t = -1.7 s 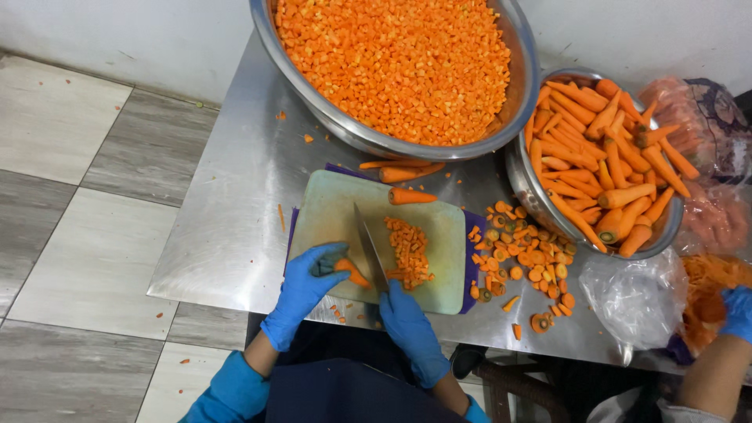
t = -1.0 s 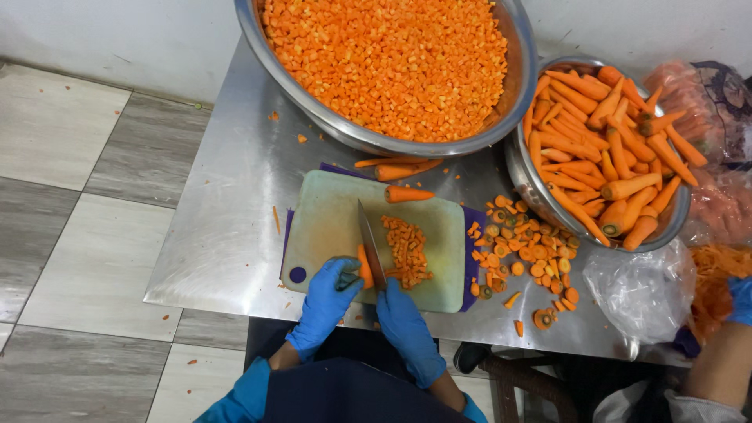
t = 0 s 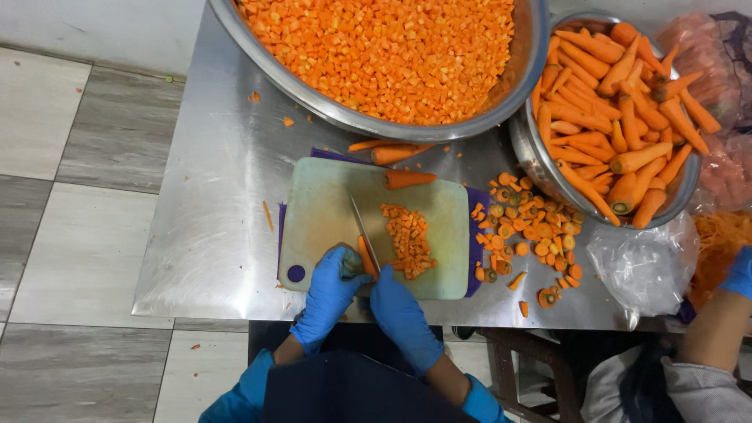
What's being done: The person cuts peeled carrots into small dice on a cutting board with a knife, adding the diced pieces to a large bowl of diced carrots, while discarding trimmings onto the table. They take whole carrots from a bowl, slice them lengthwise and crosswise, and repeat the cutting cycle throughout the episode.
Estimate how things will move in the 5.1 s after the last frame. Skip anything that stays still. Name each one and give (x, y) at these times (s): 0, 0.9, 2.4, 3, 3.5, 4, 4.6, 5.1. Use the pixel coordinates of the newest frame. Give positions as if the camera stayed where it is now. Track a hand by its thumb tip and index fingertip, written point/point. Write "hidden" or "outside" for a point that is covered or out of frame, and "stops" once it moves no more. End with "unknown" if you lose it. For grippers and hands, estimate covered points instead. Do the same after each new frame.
kitchen knife: (365, 237) (372, 244) (374, 242) (390, 241) (356, 252) (359, 238) (365, 237) (428, 246)
left hand: (369, 277)/(355, 261) (376, 283)/(362, 269) (370, 246)/(378, 213) (367, 273)/(369, 234) (343, 280)/(346, 224) (340, 256)/(345, 211) (355, 287)/(356, 266) (370, 275)/(381, 249)
right hand: (375, 285)/(386, 265) (387, 304)/(399, 283) (387, 295)/(396, 289) (400, 303)/(405, 296) (374, 310)/(383, 295) (378, 296)/(386, 285) (382, 296)/(388, 285) (429, 300)/(428, 292)

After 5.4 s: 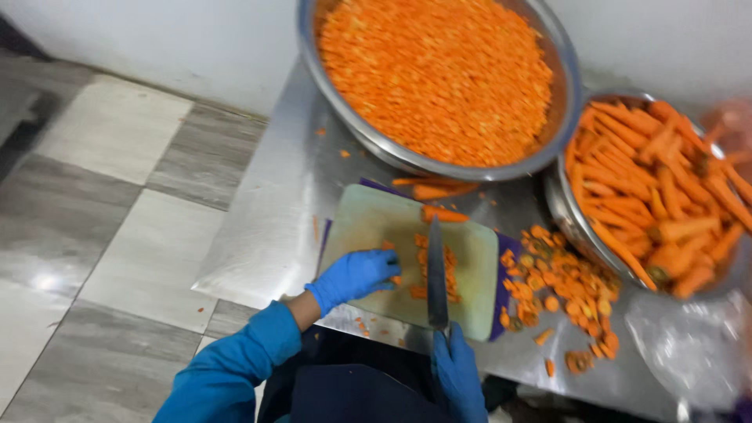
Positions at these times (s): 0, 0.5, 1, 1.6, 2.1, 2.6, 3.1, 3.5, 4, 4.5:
kitchen knife: (437, 276) hidden hidden (377, 278) (380, 269) (374, 287) (390, 264) (384, 282) (375, 278) (444, 264)
left hand: (391, 289)/(397, 274) (368, 280)/(356, 260) (379, 290)/(378, 263) (341, 271)/(361, 239) (350, 254)/(371, 226) (403, 256)/(413, 253) (374, 277)/(381, 253) (355, 278)/(371, 243) (359, 285)/(363, 242) (382, 286)/(408, 264)

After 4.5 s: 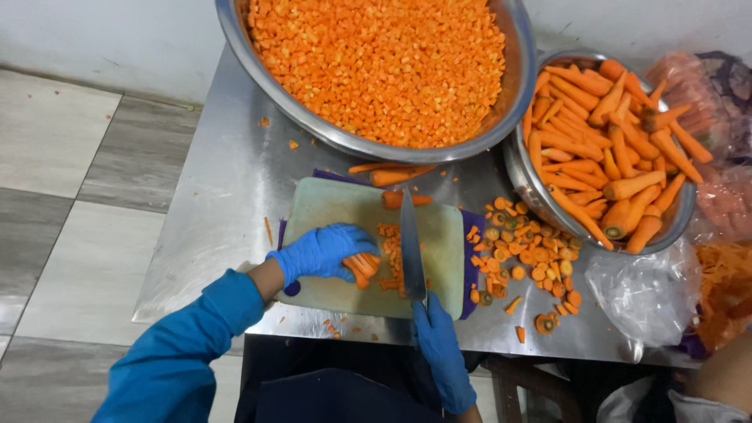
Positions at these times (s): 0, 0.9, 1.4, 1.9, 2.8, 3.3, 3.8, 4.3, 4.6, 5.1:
kitchen knife: (411, 249) (371, 249) (366, 257) (356, 248) (352, 250) (339, 257) (340, 263) (335, 265) (324, 261) (326, 262)
peeled carrot: (362, 267) (356, 272) (356, 271) (356, 268) (351, 275) (347, 281) (340, 283) (359, 271) stops
left hand: (350, 281)/(375, 255) (349, 291)/(350, 269) (350, 291)/(348, 277) (346, 290)/(346, 279) (346, 301)/(342, 285) (339, 303)/(340, 289) (332, 302)/(324, 288) (306, 290)/(295, 279) (320, 286)/(310, 273) (308, 282)/(301, 268)
right hand: (414, 305)/(414, 298) (387, 305)/(396, 293) (378, 309)/(388, 302) (377, 300)/(387, 293) (371, 307)/(381, 294) (364, 310)/(375, 302) (360, 315)/(372, 305) (357, 315)/(368, 307) (350, 312)/(359, 301) (350, 312)/(361, 301)

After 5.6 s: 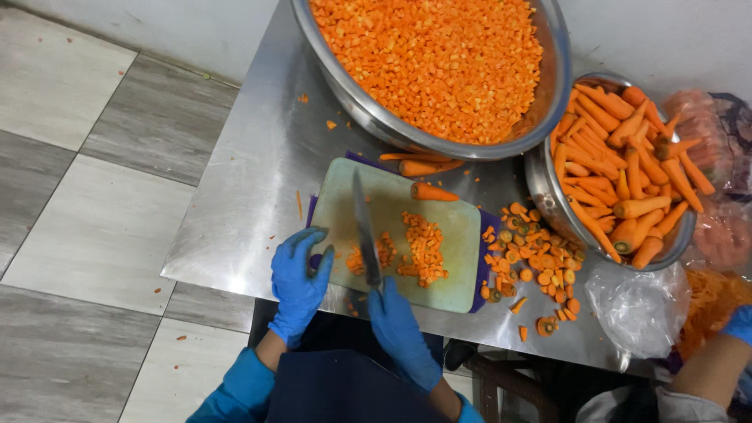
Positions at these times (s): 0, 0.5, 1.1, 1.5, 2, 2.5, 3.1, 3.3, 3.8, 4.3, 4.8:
kitchen knife: (365, 231) (401, 247) (346, 288) (394, 234) (350, 219) (355, 211) (355, 228) (355, 233) (344, 233) (443, 276) (473, 297)
peeled carrot: (434, 193) (434, 193) (437, 196) (390, 214) (343, 254) (339, 245) (346, 261) (345, 262) (343, 267) (367, 251) (386, 243)
left hand: (331, 253)/(320, 234) (308, 240)/(301, 228) (455, 199)/(453, 191) (393, 227)/(404, 195) (345, 262)/(348, 244) (344, 254)/(341, 229) (342, 276)/(341, 256) (342, 277)/(342, 258) (341, 281)/(342, 253) (371, 260)/(385, 240) (394, 254)/(405, 231)
right hand: (371, 297)/(381, 286) (400, 300)/(408, 290) (357, 314)/(363, 300) (391, 280)/(396, 272) (362, 269)/(372, 249) (362, 251)/(369, 238) (373, 286)/(380, 267) (375, 290)/(383, 268) (364, 285)/(372, 272) (436, 324)/(440, 315) (458, 342)/(465, 332)

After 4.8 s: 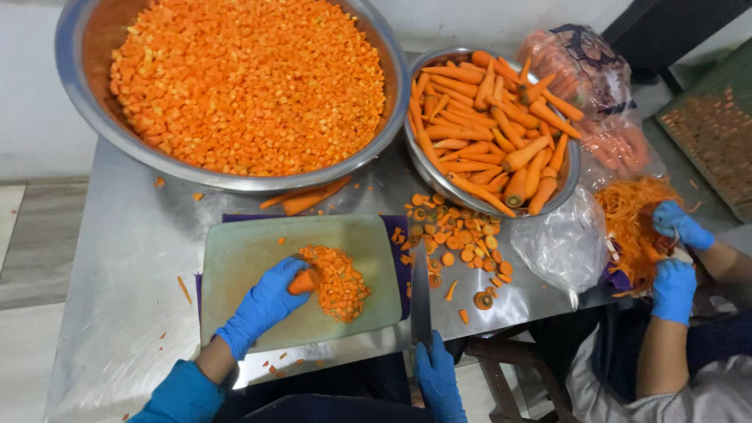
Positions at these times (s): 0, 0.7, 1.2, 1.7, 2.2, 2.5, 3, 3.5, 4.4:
kitchen knife: (421, 294) (362, 282) (286, 288) (264, 290) (266, 305) (269, 306) (270, 307) (274, 287) (270, 309)
peeled carrot: (302, 283) (276, 296) (268, 302) (257, 309) (258, 312) (261, 312) (266, 314) (269, 306) (277, 299)
left hand: (316, 290)/(318, 264) (291, 308)/(275, 276) (279, 311)/(271, 286) (240, 316)/(228, 294) (244, 318)/(243, 289) (248, 315)/(246, 288) (265, 316)/(249, 286) (267, 319)/(222, 272) (265, 315)/(237, 277)
right hand: (420, 344)/(426, 331) (370, 332)/(372, 313) (316, 329)/(318, 306) (310, 341)/(313, 326) (312, 353)/(313, 325) (319, 348)/(317, 328) (318, 351)/(315, 329) (314, 345)/(314, 320) (317, 361)/(318, 336)

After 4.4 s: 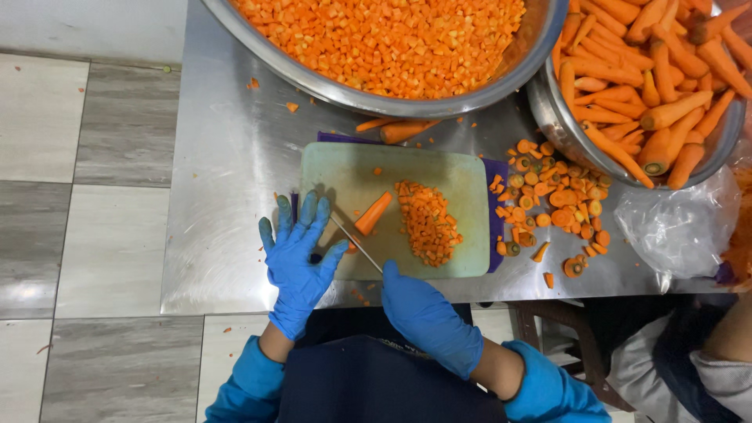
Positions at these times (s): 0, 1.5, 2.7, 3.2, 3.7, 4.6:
kitchen knife: (350, 236) (352, 231) (355, 233) (353, 232) (351, 232) (367, 211)
peeled carrot: (362, 229) (367, 228) (369, 230) (369, 228) (369, 228) (379, 215)
left hand: (350, 243)/(325, 201) (355, 242)/(307, 184) (355, 240)/(319, 187) (352, 240)/(316, 188) (351, 239)/(315, 188) (359, 281)/(349, 252)
right hand: (388, 293)/(390, 269) (396, 299)/(400, 269) (398, 298)/(397, 268) (394, 295)/(393, 265) (392, 291)/(392, 263) (388, 251)/(392, 237)

